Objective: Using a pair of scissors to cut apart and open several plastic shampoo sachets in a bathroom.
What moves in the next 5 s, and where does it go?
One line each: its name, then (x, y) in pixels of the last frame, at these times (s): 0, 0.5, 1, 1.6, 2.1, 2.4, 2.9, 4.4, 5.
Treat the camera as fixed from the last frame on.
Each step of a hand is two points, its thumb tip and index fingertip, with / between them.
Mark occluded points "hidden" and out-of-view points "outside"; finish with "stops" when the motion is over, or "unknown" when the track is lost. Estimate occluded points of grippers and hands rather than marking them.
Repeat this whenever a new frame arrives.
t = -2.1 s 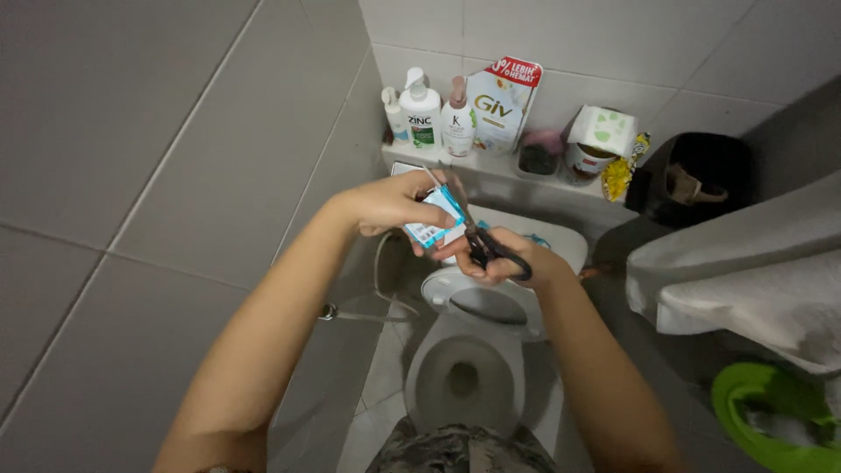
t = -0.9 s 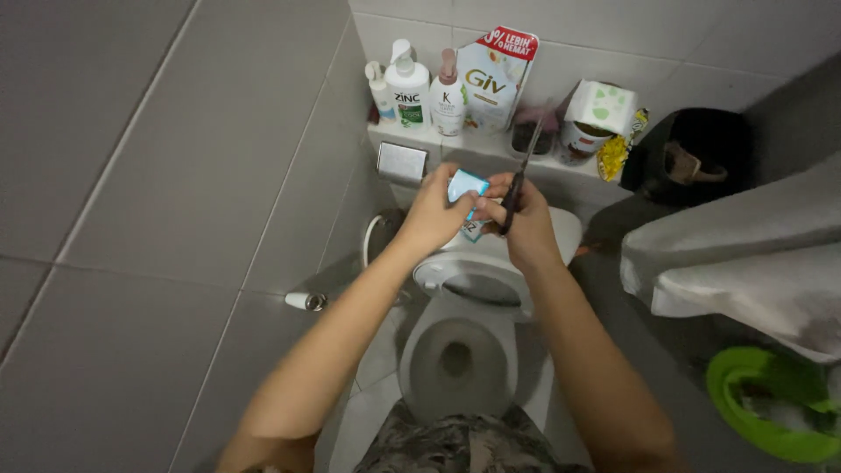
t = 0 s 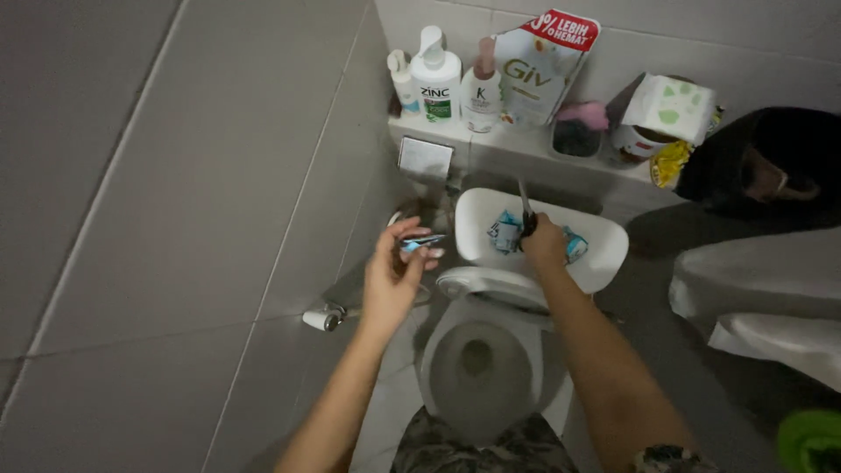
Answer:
black-handled scissors: (528, 218) (618, 298) outside outside outside outside outside outside outside
blue and white shampoo sachet: (422, 242) (536, 273) outside outside outside outside outside outside outside
blue and white shampoo sachet: (509, 231) (497, 223) (485, 215) stops
left hand: (420, 250)/(413, 220) (525, 276)/(534, 249) outside/(744, 466) outside outside outside outside outside outside
right hand: (525, 232)/(532, 222) (579, 300)/(593, 276) outside outside outside outside outside outside outside

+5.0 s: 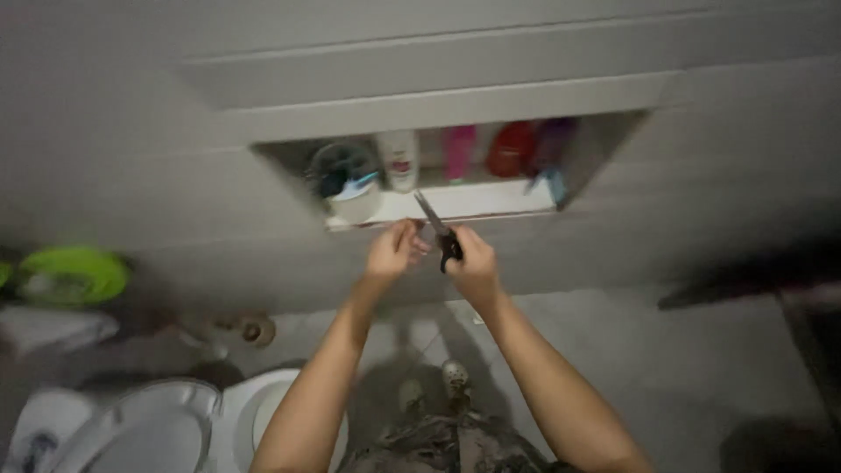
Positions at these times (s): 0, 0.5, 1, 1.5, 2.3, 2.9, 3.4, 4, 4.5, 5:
black-handled scissors: (444, 238) (287, 380) outside outside outside outside outside outside outside outside
left hand: (410, 228)/(418, 227) (193, 419)/(212, 418) outside outside outside outside outside outside outside outside
right hand: (450, 247)/(449, 230) (298, 385)/(283, 373) outside outside outside outside outside outside outside outside

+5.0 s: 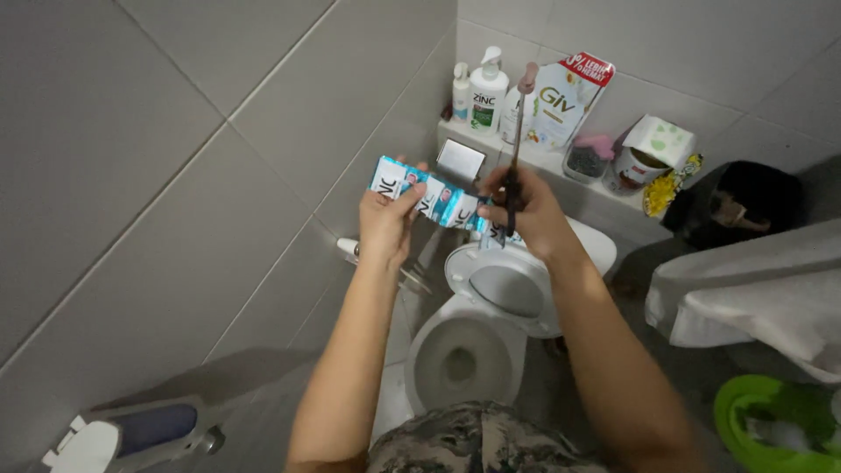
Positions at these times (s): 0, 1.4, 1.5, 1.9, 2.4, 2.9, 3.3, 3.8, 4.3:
black-handled scissors: (513, 180) (503, 183) (501, 183) (489, 190) (512, 169) (533, 153) (528, 153) (540, 204) (553, 209)
long strip of blue shampoo sachets: (449, 205) (425, 200) (421, 196) (414, 202) (462, 193) (476, 196) (466, 198) (426, 191) (441, 180)
left hand: (420, 185)/(407, 162) (331, 163)/(383, 147) (318, 162)/(378, 135) (323, 149)/(374, 130) (392, 168)/(447, 177) (449, 223)/(471, 211) (466, 233)/(447, 161) (434, 203)/(438, 167) (444, 201)/(452, 158)
right hand: (483, 212)/(492, 182) (474, 210)/(480, 188) (473, 211)/(478, 189) (465, 220)/(467, 198) (471, 181)/(489, 166) (492, 164)/(510, 152) (487, 165)/(505, 154) (525, 228)/(505, 190) (548, 254)/(517, 224)

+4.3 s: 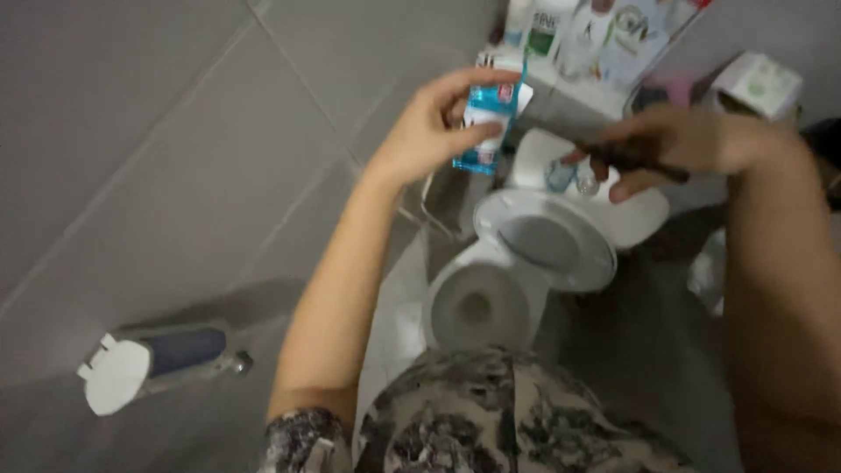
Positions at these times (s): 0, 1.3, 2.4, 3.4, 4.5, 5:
black-handled scissors: (615, 155) (587, 148) (598, 160) (762, 197) (714, 221) (687, 214)
long strip of blue shampoo sachets: (491, 108) (513, 120) (550, 138) (686, 207) (666, 224) (643, 218)
blue and white shampoo sachet: hidden hidden (519, 182) (532, 165) hidden (543, 165)
left hand: (492, 133)/(509, 81) (512, 152)/(539, 85) (527, 187)/(563, 119) (536, 164)/(537, 148) (555, 151)/(564, 144) (551, 171)/(536, 164)
right hand: (601, 206)/(568, 169) (590, 201)/(562, 165) (593, 209)/(575, 178) (710, 197)/(733, 195) (683, 216)/(692, 219) (657, 212)/(667, 215)

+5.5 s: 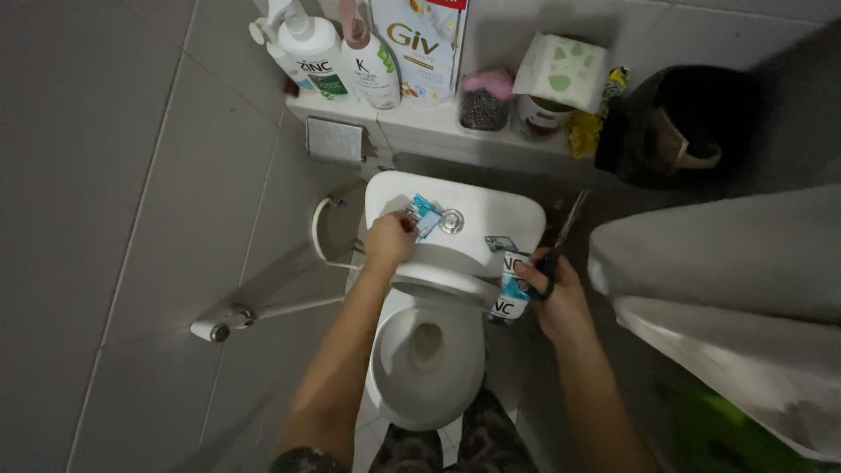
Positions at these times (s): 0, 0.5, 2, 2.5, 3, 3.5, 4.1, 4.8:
black-handled scissors: (553, 256) (536, 248) (520, 246) (402, 287) (343, 410) (287, 440) (300, 435) (337, 397)
long strip of blue shampoo sachets: (510, 279) (492, 285) (469, 278) (324, 370) outside outside outside (244, 427)
blue and white shampoo sachet: (426, 218) (437, 241) hidden hidden hidden hidden hidden hidden
left hand: (415, 233)/(410, 227) (417, 262)/(406, 267) (416, 248)/(416, 232) (330, 396)/(329, 336) outside/(152, 446) outside/(158, 444) outside/(208, 432) outside/(264, 406)
right hand: (521, 266)/(534, 258) (501, 270)/(516, 255) (484, 265)/(496, 246) (393, 345)/(378, 272) outside/(315, 409) outside/(273, 438) outside/(298, 436) (352, 472)/(331, 409)

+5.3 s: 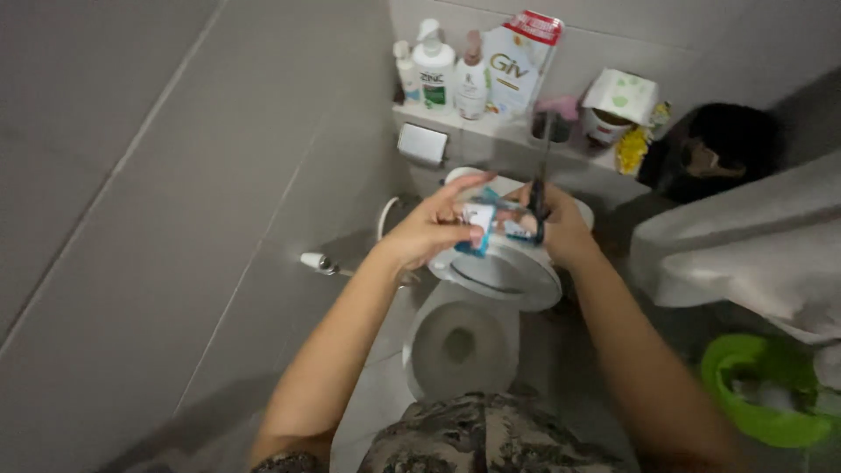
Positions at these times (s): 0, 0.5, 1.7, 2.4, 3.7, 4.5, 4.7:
black-handled scissors: (537, 194) (644, 224) (484, 193) (488, 230) (484, 245) (475, 251) (512, 188)
long strip of blue shampoo sachets: (518, 225) (604, 245) (464, 230) (359, 219) (396, 232) (427, 233) (431, 230)
blue and white shampoo sachet: (474, 227) (487, 204) hidden (465, 219) stops
left hand: (477, 238)/(492, 185) (479, 207)/(480, 196) (458, 229)/(458, 208) (370, 232)/(372, 216) (409, 268)/(405, 213) (438, 280)/(438, 221) (441, 280)/(442, 221)
right hand: (519, 217)/(527, 205) (612, 232)/(614, 229) (485, 225)/(475, 184) (499, 262)/(485, 227) (505, 285)/(465, 265) (494, 297)/(475, 277) (515, 257)/(492, 217)

